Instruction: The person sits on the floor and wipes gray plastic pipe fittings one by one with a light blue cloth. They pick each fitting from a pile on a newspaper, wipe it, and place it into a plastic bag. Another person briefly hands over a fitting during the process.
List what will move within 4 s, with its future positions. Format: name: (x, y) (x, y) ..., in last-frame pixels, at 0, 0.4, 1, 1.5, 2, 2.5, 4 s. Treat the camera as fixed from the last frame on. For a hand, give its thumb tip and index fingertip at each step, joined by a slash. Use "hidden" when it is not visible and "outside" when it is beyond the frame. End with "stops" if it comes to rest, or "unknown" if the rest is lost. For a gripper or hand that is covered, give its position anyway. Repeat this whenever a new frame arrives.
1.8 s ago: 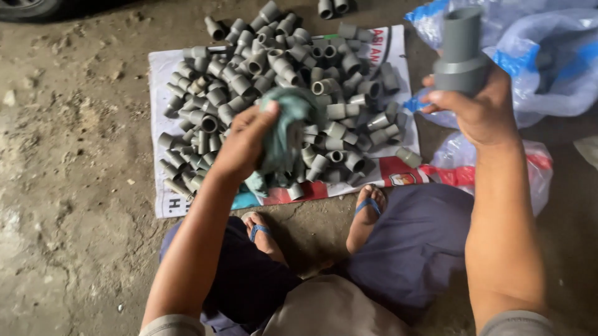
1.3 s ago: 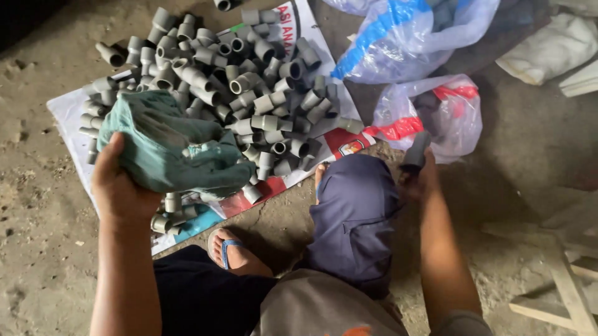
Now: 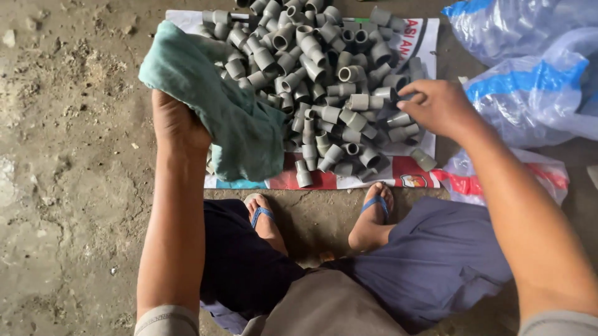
light blue-green cloth: (220, 103) (167, 65) (174, 87) (218, 78) (255, 112) (270, 117) (359, 161)
gray plastic pipe fitting: hidden hidden (322, 67) (345, 45) (361, 81) (380, 84) (370, 120)
left hand: (196, 76)/(236, 43) (188, 60)/(214, 40) (186, 76)/(194, 68) (238, 76)/(225, 69) (254, 72)/(219, 63) (254, 63)/(220, 67) (376, 151)/(347, 154)
right hand: (405, 104)/(403, 94) (336, 67)/(345, 64) (324, 62)/(325, 65) (379, 51)/(362, 40) (374, 89)/(389, 58) (382, 83)/(408, 54) (372, 101)/(371, 109)

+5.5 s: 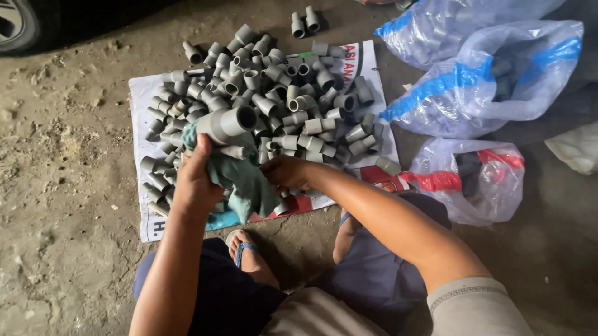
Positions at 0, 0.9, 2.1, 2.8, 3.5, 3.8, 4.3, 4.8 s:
light blue-green cloth: (235, 177) (287, 166) (313, 166) (292, 196) (292, 192) (288, 190) (294, 196) (287, 173)
clear plastic bag with blue stripe: (486, 82) (486, 82) (486, 82) (476, 91) (472, 92) stops
left hand: (205, 131)/(224, 134) (254, 136)/(253, 143) (307, 161)/(279, 137) (286, 188)/(268, 173) (285, 187)/(269, 176) (282, 185)/(264, 175) (285, 190)/(271, 176) (290, 196)/(281, 154)
right hand: (258, 174)/(258, 174) (280, 152)/(285, 144) (384, 104)/(390, 105) (440, 121)/(438, 104) (461, 112)/(456, 114) (490, 96)/(489, 101) (538, 98)/(526, 102) (407, 112)/(404, 81)

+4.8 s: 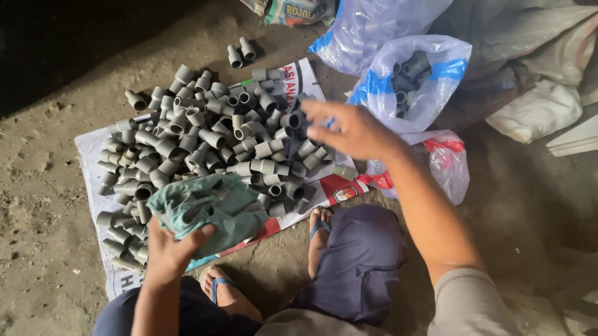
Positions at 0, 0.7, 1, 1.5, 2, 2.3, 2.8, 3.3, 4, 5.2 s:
light blue-green cloth: (207, 210) (180, 217) (179, 221) (177, 226) (179, 203) (209, 207) (208, 206) (212, 193) (196, 215) (231, 195)
gray plastic pipe fitting: hidden hidden hidden hidden hidden (160, 211) (136, 209) (155, 208) (173, 229) (210, 217)
clear plastic bag with blue stripe: (374, 33) (376, 13) (376, 14) (371, 14) (285, 63) stops
left hand: (210, 233)/(201, 192) (177, 220)/(168, 206) (174, 220)/(166, 206) (173, 224)/(162, 206) (181, 203)/(171, 184) (195, 218)/(169, 191) (104, 207)/(130, 200) (177, 205)/(150, 195) (171, 213)/(186, 207) (226, 233)/(210, 208)
right hand: (315, 128)/(308, 100) (383, 36)/(374, 25) (385, 41)/(373, 30) (387, 33)/(385, 29) (240, 157)/(230, 153) (256, 186)/(253, 186) (252, 159)/(254, 168) (241, 161)/(253, 159) (208, 244)/(197, 217) (227, 181)/(247, 200)

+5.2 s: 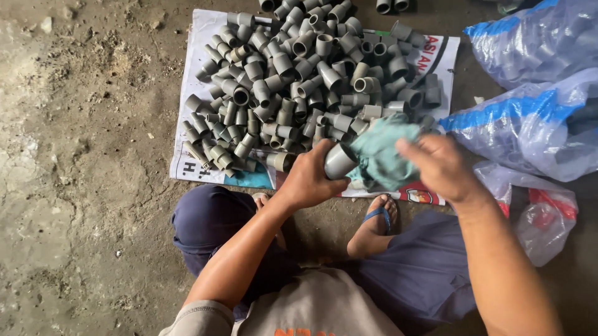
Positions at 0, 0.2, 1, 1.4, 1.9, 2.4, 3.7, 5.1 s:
light blue-green cloth: (385, 154) (359, 186) (356, 208) (355, 198) (387, 165) (363, 146) (353, 147) (373, 157)
gray plastic pipe fitting: (338, 161) (339, 179) (338, 174) (335, 175) (322, 145) (331, 151) (332, 162) (343, 161)
left hand: (348, 185)/(340, 153) (347, 201)/(346, 168) (325, 151)/(323, 169) (324, 148)/(329, 158) (304, 132)/(319, 149) (322, 140)/(332, 155) (322, 146)/(331, 158) (331, 158)/(333, 154)
right hand: (390, 139)/(398, 168) (359, 208)/(370, 202) (353, 186)/(375, 202) (348, 186)/(386, 196) (414, 153)/(402, 136) (365, 158)/(364, 163) (346, 142)/(355, 149) (389, 127)/(379, 133)

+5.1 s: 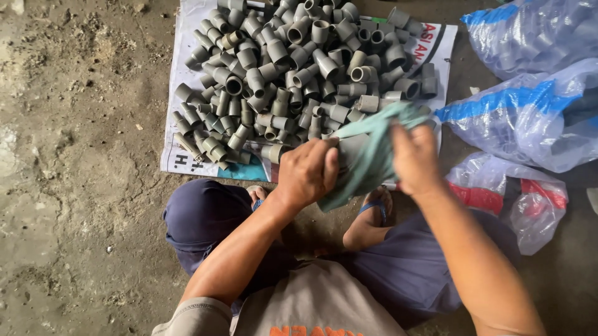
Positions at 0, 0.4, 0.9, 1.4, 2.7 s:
light blue-green cloth: (376, 149) (408, 134) (357, 202) (327, 215) (329, 199)
gray plastic pipe fitting: (346, 154) (331, 147) (343, 170) (325, 164) (355, 113)
left hand: (334, 151)/(335, 147) (305, 130)/(322, 146) (329, 144)/(332, 159) (326, 131)/(326, 114) (375, 102)/(398, 69)
right hand: (393, 118)/(382, 124) (435, 125)/(433, 104) (354, 203)/(374, 193) (333, 184)/(333, 185) (354, 155)/(367, 159)

